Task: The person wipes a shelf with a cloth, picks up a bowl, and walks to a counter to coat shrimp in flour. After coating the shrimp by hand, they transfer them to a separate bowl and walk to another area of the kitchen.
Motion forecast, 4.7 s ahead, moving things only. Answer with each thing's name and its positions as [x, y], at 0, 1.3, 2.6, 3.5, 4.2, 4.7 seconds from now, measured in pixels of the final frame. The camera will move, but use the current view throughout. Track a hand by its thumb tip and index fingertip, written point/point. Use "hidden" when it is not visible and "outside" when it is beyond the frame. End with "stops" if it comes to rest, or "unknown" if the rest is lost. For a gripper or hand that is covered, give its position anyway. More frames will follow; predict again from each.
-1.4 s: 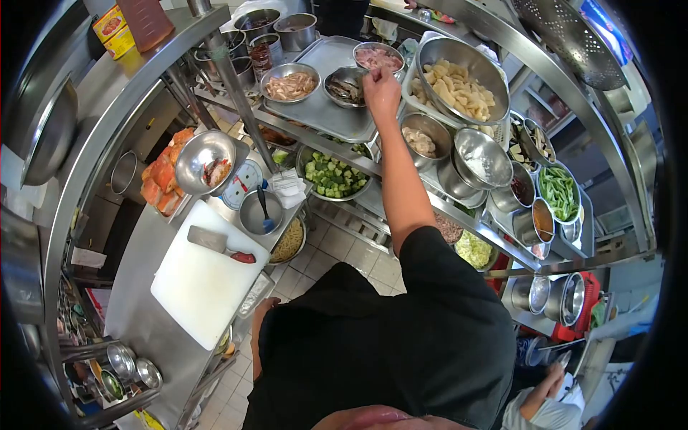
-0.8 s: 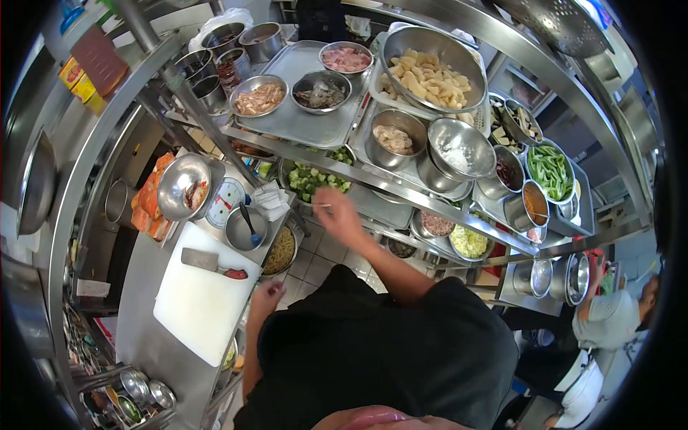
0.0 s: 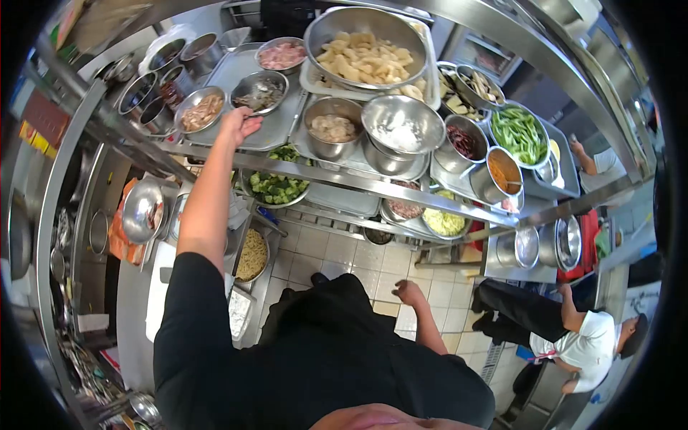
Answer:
small steel bowl: [260, 92] [179, 315] [169, 332] stops
flour-dusted steel bowl: [402, 126] [397, 126] [202, 317] [204, 316] stops
bunch of raw shrimp: [259, 97] [179, 318] [163, 345] stops
left hand: [250, 109]/[251, 111] [185, 336]/[185, 336] [170, 353]/[170, 349] [152, 344]/[154, 341] [172, 334]/[160, 325] [168, 334]/[161, 320]
right hand: [393, 292]/[398, 287] [391, 167]/[402, 164] [216, 348]/[210, 343] stops

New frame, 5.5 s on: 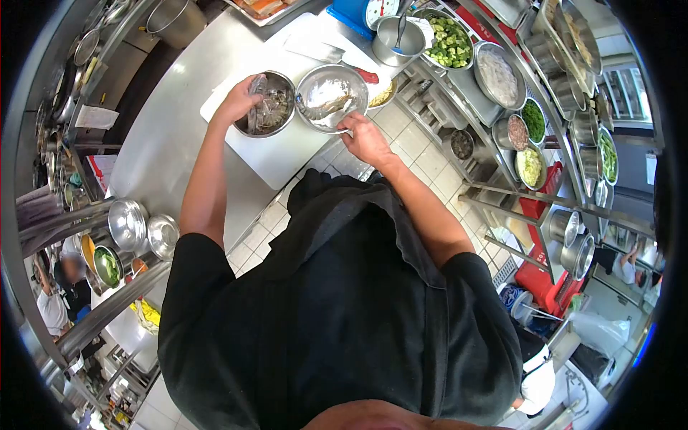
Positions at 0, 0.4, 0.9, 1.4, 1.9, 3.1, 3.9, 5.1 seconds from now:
bunch of raw shrimp: [264, 102] [260, 93] [238, 99] [210, 133] [210, 135] [323, 86] [332, 100] [328, 101]
left hand: [262, 96]/[264, 75] [273, 79]/[279, 57] [245, 85]/[248, 66] [215, 119]/[214, 101] [209, 122]/[211, 104] [326, 71]/[327, 54] [330, 93]/[332, 73] [262, 89]/[254, 83]
right hand: [346, 135]/[343, 128] [345, 136]/[341, 128] [340, 136]/[340, 123] [266, 113]/[264, 108] [256, 119]/[259, 94] [320, 102]/[320, 93] [373, 100]/[372, 95] [346, 106]/[349, 94]

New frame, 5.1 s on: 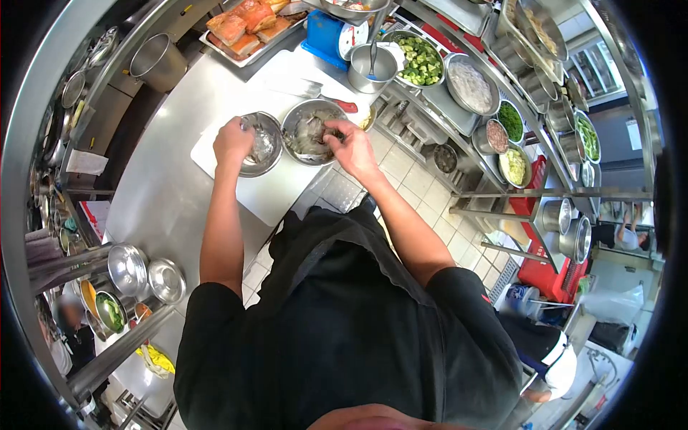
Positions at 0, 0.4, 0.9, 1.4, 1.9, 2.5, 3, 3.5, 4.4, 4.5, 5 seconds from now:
flour-dusted steel bowl: [315, 131] [315, 131] [313, 131] [330, 132] [381, 122] [445, 128] [415, 153] [343, 194] [318, 166] [317, 172] [319, 209]
bunch of raw shrimp: [310, 133] [310, 133] [313, 136] [333, 136] [381, 125] [440, 130] [413, 157] [345, 192] [297, 171] stops
single raw shrimp: [334, 133] [343, 122] [361, 112] [382, 101] [505, 124] hidden hidden hidden hidden hidden hidden
left hand: [249, 129]/[242, 124] [296, 124]/[283, 127] [304, 161]/[303, 160] [312, 160]/[308, 159] [362, 145]/[361, 141] [435, 139]/[435, 135] [407, 168]/[406, 167] [337, 217]/[337, 216] [356, 217]/[355, 214] [342, 205]/[345, 200] [332, 226]/[330, 227]
right hand: [330, 139]/[332, 127] [339, 125]/[341, 116] [329, 119]/[333, 112] [384, 108]/[389, 97] [516, 126]/[519, 127] [550, 102]/[550, 100] [461, 156]/[452, 146] [372, 202]/[369, 200] [314, 167]/[318, 159] [324, 172]/[328, 167] [294, 159]/[293, 158]

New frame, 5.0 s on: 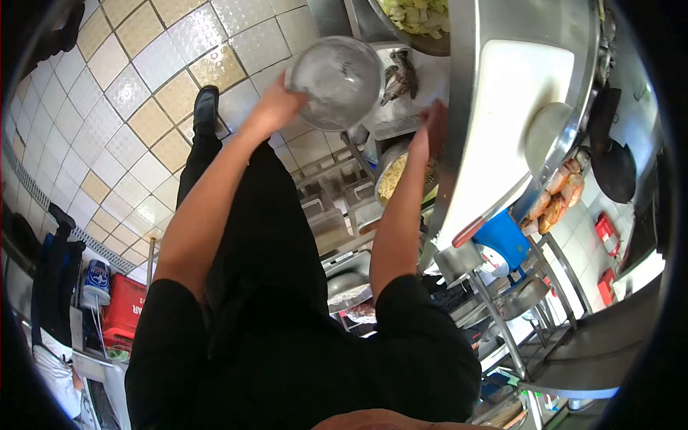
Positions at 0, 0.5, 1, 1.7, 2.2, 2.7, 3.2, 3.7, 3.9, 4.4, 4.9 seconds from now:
flour-dusted steel bowl: [335, 83] [260, 97] [278, 104] [293, 107] [296, 107] [307, 106] [326, 99] [319, 96] [317, 101] [307, 109] [310, 106]
bunch of raw shrimp: [400, 77] [400, 77] [400, 77] [393, 87] stops
left hand: [304, 97]/[294, 83] [240, 119]/[239, 104] [256, 124]/[254, 109] [273, 125]/[270, 110] [276, 125]/[273, 110] [286, 122]/[280, 101] [304, 114]/[295, 93] [296, 113]/[291, 91] [295, 117]/[290, 96] [288, 125]/[283, 104] [290, 123]/[284, 102]
right hand: [435, 107]/[430, 101] [406, 73]/[415, 68] [410, 85]/[423, 79] [407, 86]/[416, 85] [418, 83]/[425, 82] [413, 85]/[425, 84] [407, 97]/[411, 89] [395, 102]/[403, 96] [404, 106]/[407, 97] [419, 89]/[428, 80] [406, 93]/[419, 89]

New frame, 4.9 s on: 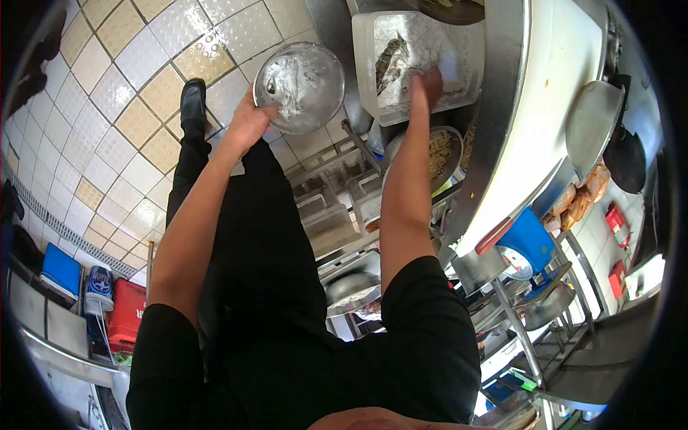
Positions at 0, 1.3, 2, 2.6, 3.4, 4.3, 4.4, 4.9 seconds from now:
flour-dusted steel bowl: [299, 88] [304, 82] [303, 81] [306, 76] [312, 62] [303, 73] stops
bunch of raw shrimp: [391, 64] [401, 69] [395, 70] [397, 67] [305, 58] [298, 69] stops
left hand: [275, 109]/[268, 86] [278, 102]/[273, 79] [279, 102]/[272, 79] [281, 98]/[274, 75] [285, 85]/[282, 60] [277, 96]/[272, 70] stops
right hand: [414, 70]/[429, 66] [426, 63]/[427, 59] [396, 54]/[415, 50] [404, 58]/[422, 50] [375, 70]/[385, 59] [402, 63]/[418, 61] [402, 64]/[420, 59] [394, 64]/[406, 61]

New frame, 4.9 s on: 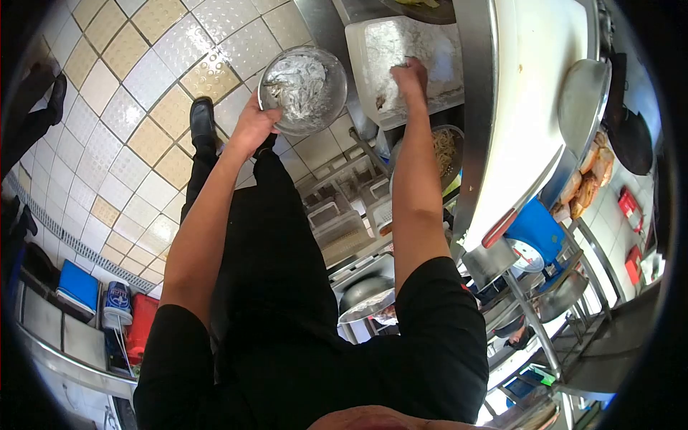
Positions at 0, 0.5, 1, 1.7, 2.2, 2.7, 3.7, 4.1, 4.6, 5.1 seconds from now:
flour-dusted steel bowl: [303, 90] [300, 91] [297, 89] [293, 91] [282, 174] [221, 251] hidden hidden hidden hidden
rectangular plastic flour tub: [404, 70] [404, 70] [404, 70] [390, 67] [403, 74] [403, 74] [403, 74] [403, 74] [403, 74] hidden
bunch of raw shrimp: [297, 87] [294, 88] [291, 87] [290, 90] [264, 175] [221, 251] hidden hidden hidden hidden
left hand: [281, 112]/[275, 89] [278, 112]/[272, 89] [276, 111]/[271, 90] [268, 121]/[254, 87] [254, 229]/[234, 174] [209, 289]/[200, 217] unknown
right hand: [391, 70]/[403, 65] [391, 70]/[403, 61] [399, 71]/[411, 65] [406, 87]/[411, 66] [308, 197]/[309, 144] [371, 306]/[421, 206] unknown

